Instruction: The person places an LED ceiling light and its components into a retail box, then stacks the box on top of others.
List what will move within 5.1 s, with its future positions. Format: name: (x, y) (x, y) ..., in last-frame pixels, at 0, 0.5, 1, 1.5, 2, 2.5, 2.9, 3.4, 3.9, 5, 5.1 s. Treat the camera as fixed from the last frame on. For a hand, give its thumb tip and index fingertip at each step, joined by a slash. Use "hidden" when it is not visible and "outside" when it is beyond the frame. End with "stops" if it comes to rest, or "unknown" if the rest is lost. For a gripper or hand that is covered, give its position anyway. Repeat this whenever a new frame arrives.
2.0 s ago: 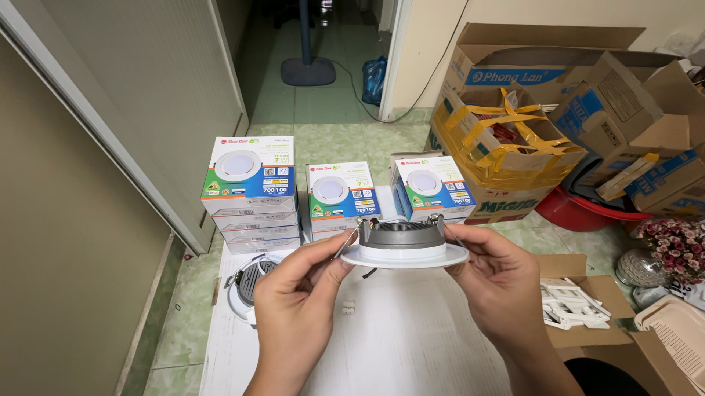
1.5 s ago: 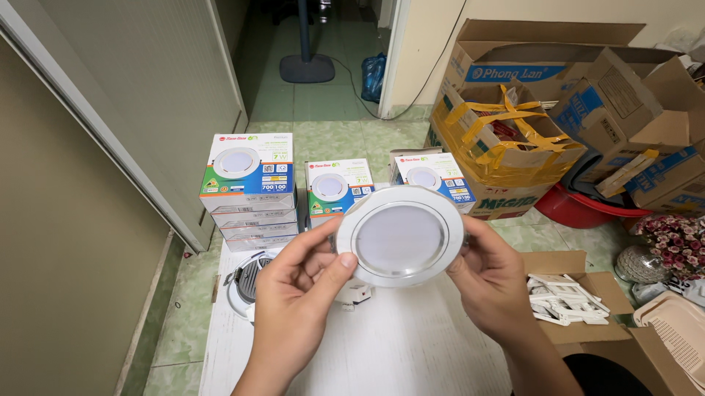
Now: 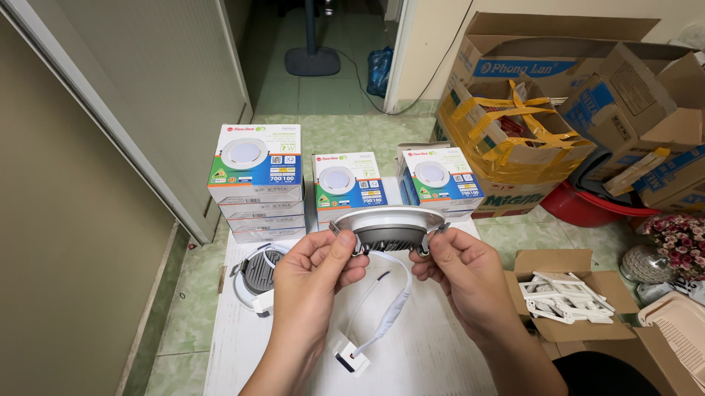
round white LED downlight: (390, 228) (403, 234) (409, 238) (411, 253) (424, 270) (424, 252) (417, 239) (411, 250) (402, 266) (404, 226) (401, 225)
white LED driver with cable: (351, 356) (351, 355) (376, 345) (375, 358) (372, 379) (388, 348) (392, 342) (394, 341) (394, 350) (366, 353) (370, 352)
left hand: (348, 236)/(342, 241) (354, 247)/(346, 222) (359, 250)/(352, 219) (389, 271)/(376, 232) (416, 287)/(409, 254) (391, 272)/(379, 227) (362, 253)/(347, 207) (372, 265)/(357, 228) (395, 273)/(383, 252) (377, 260)/(349, 216) (372, 255)/(345, 218)
right hand: (434, 238)/(427, 246) (437, 250)/(434, 220) (448, 247)/(448, 222) (395, 270)/(405, 245) (394, 277)/(397, 241) (423, 264)/(428, 224) (454, 251)/(457, 216) (460, 260)/(461, 231) (429, 280)/(431, 256) (423, 258)/(425, 219) (419, 257)/(417, 226)

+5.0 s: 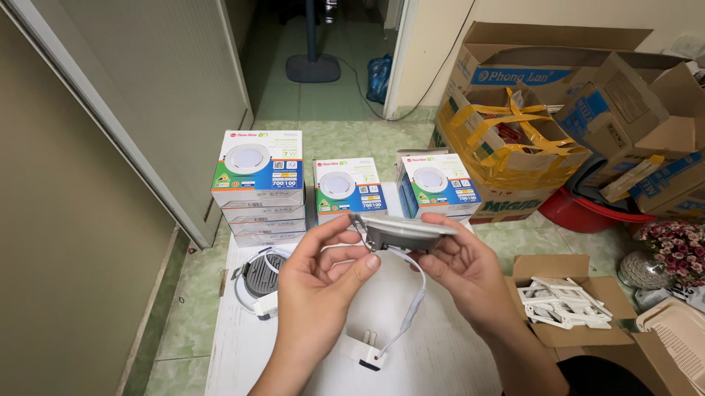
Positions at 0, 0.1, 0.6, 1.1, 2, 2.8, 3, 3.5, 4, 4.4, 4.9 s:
round white LED downlight: (402, 230) (399, 229) (383, 228) (389, 230) (397, 228) (379, 231) (375, 236) (387, 236) (386, 238) (385, 231) (385, 225)
white LED driver with cable: (365, 354) (368, 353) (396, 370) (398, 340) (376, 349) (385, 352) (389, 336) (410, 312) (421, 308) (398, 306) (384, 321)
left hand: (375, 263)/(348, 220) (370, 258)/(345, 222) (359, 248)/(335, 220) (364, 250)/(341, 233) (372, 259)/(344, 213) (358, 247)/(332, 230) (342, 239)/(329, 219) (338, 237)/(343, 228) (345, 239)/(344, 230) (353, 248)/(338, 222) (353, 248)/(348, 240)
right hand: (420, 261)/(423, 223) (417, 260)/(415, 230) (417, 254)/(407, 249) (428, 244)/(418, 237) (429, 261)/(442, 214) (425, 245)/(412, 228) (422, 246)/(416, 220) (438, 235)/(415, 229) (437, 237)/(417, 226) (429, 249)/(434, 212) (420, 251)/(410, 252)

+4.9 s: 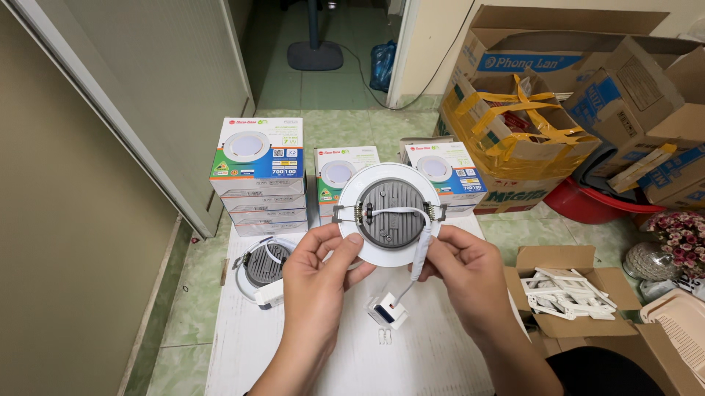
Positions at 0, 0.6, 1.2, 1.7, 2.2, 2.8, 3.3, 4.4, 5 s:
round white LED downlight: (389, 215) (399, 217) (416, 221) (389, 214) (389, 215) (353, 244) (425, 202) (348, 270) (348, 270)
white LED driver with cable: (387, 311) (411, 316) (414, 319) (407, 309) (363, 315) (355, 324) (344, 314) (389, 286) (384, 278)
left hand: (355, 237)/(350, 230) (396, 262)/(380, 237) (410, 269)/(399, 247) (355, 236)/(347, 233) (349, 237)/(348, 235) (355, 253)/(361, 247) (358, 244)/(389, 254) (373, 263)/(404, 250) (369, 265)/(395, 245)
right hand: (424, 241)/(414, 242) (413, 244)/(412, 251) (413, 249)/(405, 246) (420, 240)/(415, 249) (420, 247)/(425, 263) (368, 290)/(380, 279) (452, 239)/(458, 241) (400, 300)/(395, 287) (416, 290)/(399, 273)

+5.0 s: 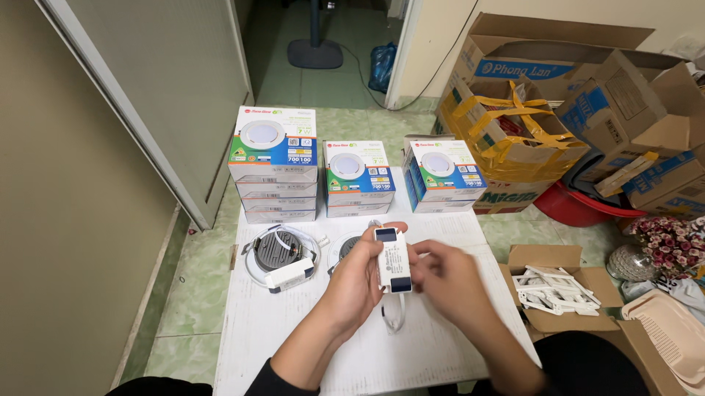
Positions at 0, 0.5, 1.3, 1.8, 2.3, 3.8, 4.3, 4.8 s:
white LED driver with cable: (393, 260) (391, 255) (394, 277) (405, 291) (404, 290) (408, 290) (407, 294) (405, 296)
left hand: (380, 246)/(403, 229) (379, 240)/(405, 225) (384, 259)/(407, 246) (391, 275)/(401, 271) (392, 274)/(400, 268) (395, 280)/(395, 271) (393, 285)/(391, 269) (400, 288)/(393, 272)

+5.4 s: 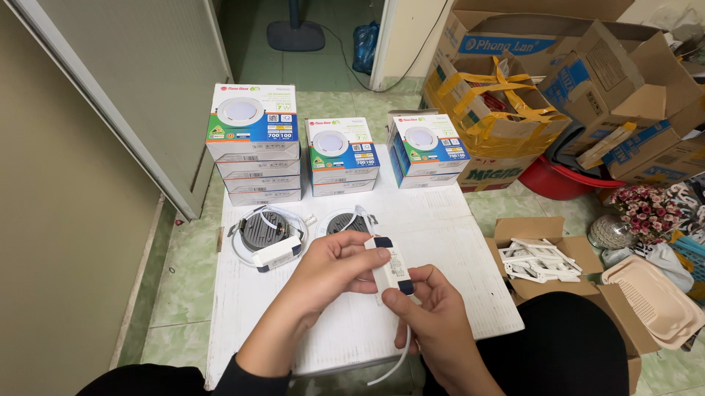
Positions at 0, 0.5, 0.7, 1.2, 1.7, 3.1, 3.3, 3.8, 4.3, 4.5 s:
white LED driver with cable: (389, 267) (383, 263) (382, 264) (379, 261) (380, 256) (359, 249) (358, 238) (372, 231) (389, 208) (358, 214)
left hand: (385, 255)/(380, 243) (374, 252)/(376, 241) (374, 253)/(374, 242) (384, 248)/(362, 243) (378, 250)/(368, 242) (342, 237)/(372, 227) (355, 225)/(361, 227) (352, 218)/(356, 227) (379, 239)/(369, 207) (375, 231)/(351, 206)
right hand: (388, 293)/(405, 284) (378, 297)/(391, 267) (376, 297)/(388, 276) (376, 295)/(398, 277) (377, 292)/(397, 276) (382, 360)/(366, 325) (402, 284)/(371, 264) (391, 256)/(378, 228) (385, 228)/(400, 200) (354, 242)/(369, 214)

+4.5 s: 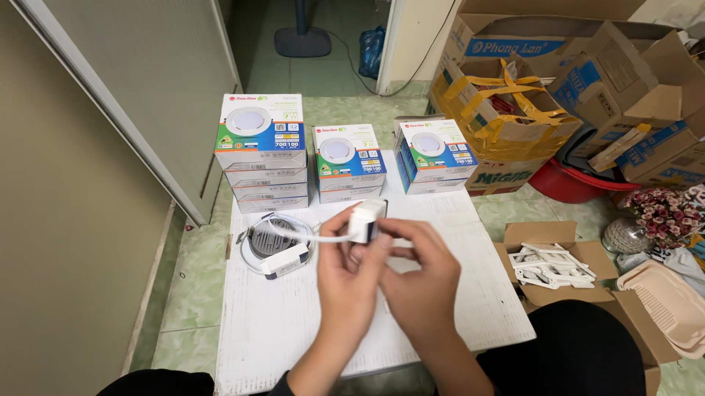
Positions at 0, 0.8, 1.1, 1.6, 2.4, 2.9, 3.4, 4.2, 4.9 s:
round white LED downlight: (352, 236) (352, 236) (352, 236) (353, 240) (340, 247) (340, 247) (345, 242) (364, 244) (390, 251)
white LED driver with cable: (367, 221) (339, 227) (340, 236) (306, 215) (359, 219) (356, 224) (367, 264) (383, 266) (420, 250)
left hand: (384, 239)/(360, 213) (313, 224)/(332, 214) (339, 219)/(329, 218) (309, 213)/(295, 235) (388, 269)/(349, 229) (314, 230)/(323, 202) (318, 255)/(333, 249) (373, 250)/(346, 233) (381, 257)/(360, 231)
right hand: (362, 250)/(378, 222) (403, 267)/(396, 257) (413, 258)/(403, 240) (363, 264)/(368, 206) (351, 231)/(349, 237) (362, 245)/(351, 204) (384, 268)/(360, 250) (397, 271)/(394, 243) (410, 262)/(408, 249)

